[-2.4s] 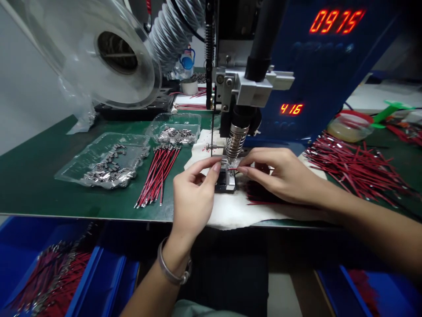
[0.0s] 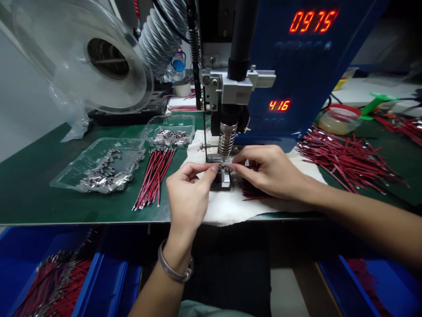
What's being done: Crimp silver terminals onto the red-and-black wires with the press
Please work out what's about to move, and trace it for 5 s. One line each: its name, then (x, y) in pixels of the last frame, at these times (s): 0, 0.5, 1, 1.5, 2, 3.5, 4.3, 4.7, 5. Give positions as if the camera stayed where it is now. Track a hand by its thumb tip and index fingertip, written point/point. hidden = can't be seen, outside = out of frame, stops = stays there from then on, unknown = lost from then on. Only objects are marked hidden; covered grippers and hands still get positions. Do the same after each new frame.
left hand: (219, 166)/(214, 167) (219, 165)/(214, 167) (219, 165)/(214, 168) (219, 165)/(215, 168) (219, 166)/(214, 168) (170, 127)/(167, 130) unknown
right hand: (234, 167)/(234, 169) (233, 167)/(233, 171) (234, 167)/(234, 171) (233, 168)/(234, 170) (233, 167)/(233, 170) (296, 180)/(282, 182) (329, 148)/(331, 146) (266, 181)/(261, 180) (254, 179)/(256, 180)

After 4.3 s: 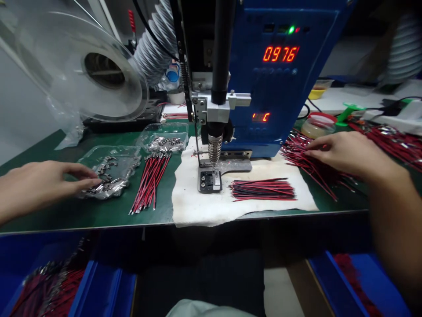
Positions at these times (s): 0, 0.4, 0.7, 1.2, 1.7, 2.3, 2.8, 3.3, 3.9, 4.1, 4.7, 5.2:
red-and-black wire: hidden hidden hidden (249, 178) (246, 175) (236, 161) (235, 163) (236, 166) stops
small silver terminal: hidden hidden (110, 163) (197, 157) (208, 163) (210, 165) (212, 167) stops
right hand: (307, 153)/(310, 151) (252, 183)/(248, 183) (242, 182)/(244, 183) (245, 179)/(236, 183) (239, 175)/(233, 178) (226, 174)/(228, 174) (222, 172)/(224, 173) stops

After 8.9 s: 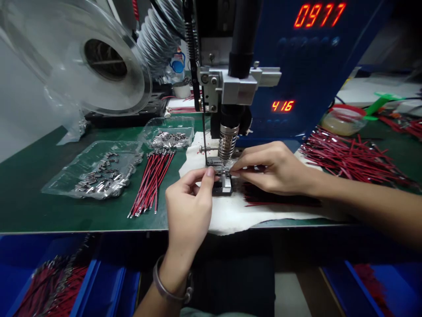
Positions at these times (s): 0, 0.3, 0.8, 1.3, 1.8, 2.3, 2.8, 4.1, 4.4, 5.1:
red-and-black wire: (251, 168) (252, 169) (252, 169) (252, 169) (252, 170) (260, 186) (243, 214) hidden hidden hidden
red-and-black wire: hidden hidden hidden hidden hidden hidden hidden hidden (259, 176) (253, 168)
small silver terminal: (220, 172) (219, 171) (220, 173) (219, 172) (220, 172) (231, 181) (240, 199) hidden hidden hidden
left hand: (215, 171)/(217, 174) (215, 171)/(217, 176) (215, 171)/(217, 176) (215, 172)/(217, 177) (214, 172)/(217, 179) (230, 192)/(231, 188) (236, 208)/(240, 207) unknown
right hand: (238, 174)/(233, 176) (238, 174)/(232, 176) (238, 173)/(232, 175) (238, 174)/(233, 176) (239, 174)/(233, 178) (247, 190)/(245, 190) (251, 196)/(245, 197) (262, 184)/(259, 184) (261, 182)/(257, 185) (245, 176)/(240, 178)

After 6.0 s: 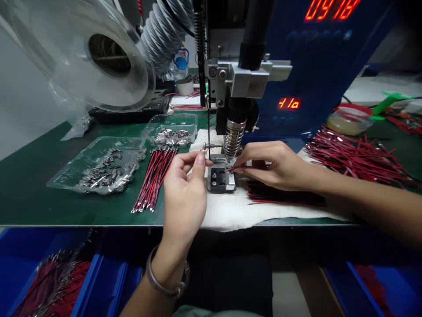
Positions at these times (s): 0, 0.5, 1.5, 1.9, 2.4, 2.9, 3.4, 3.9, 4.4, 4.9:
small silver terminal: (204, 153) (216, 158) (226, 163) stops
left hand: (208, 154)/(205, 155) (217, 161)/(211, 158) (225, 161)/(218, 164) (226, 162)/(220, 167) stops

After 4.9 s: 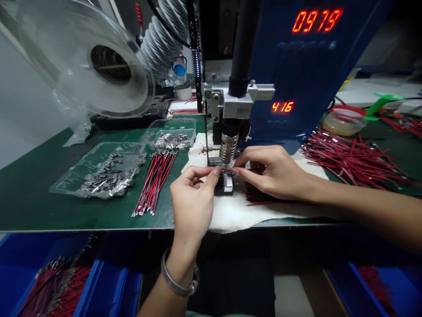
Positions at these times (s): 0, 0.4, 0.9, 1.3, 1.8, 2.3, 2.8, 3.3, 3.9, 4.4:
red-and-black wire: (253, 166) (253, 168) (254, 169) (258, 192) (257, 203) (260, 202) (259, 198) (259, 197) (256, 194) (254, 190)
small silver terminal: (223, 168) (223, 169) (223, 171) (235, 188) (238, 196) (237, 195) (237, 191) (236, 191) (235, 190) (229, 190)
left hand: (222, 168)/(217, 172) (222, 168)/(216, 173) (219, 168)/(216, 169) (230, 192)/(228, 190) (230, 210)/(236, 203) (230, 275)/(221, 257) (223, 293)/(220, 258) (227, 271)/(226, 261) (227, 274)/(224, 261) (222, 198)/(218, 194)
right hand: (237, 171)/(235, 173) (238, 173)/(235, 174) (239, 174)/(236, 175) (247, 198)/(243, 186) (255, 197)/(245, 196) (253, 195)/(242, 194) (248, 193)/(242, 191) (248, 194)/(243, 192) (247, 192)/(242, 189) (247, 187)/(240, 184)

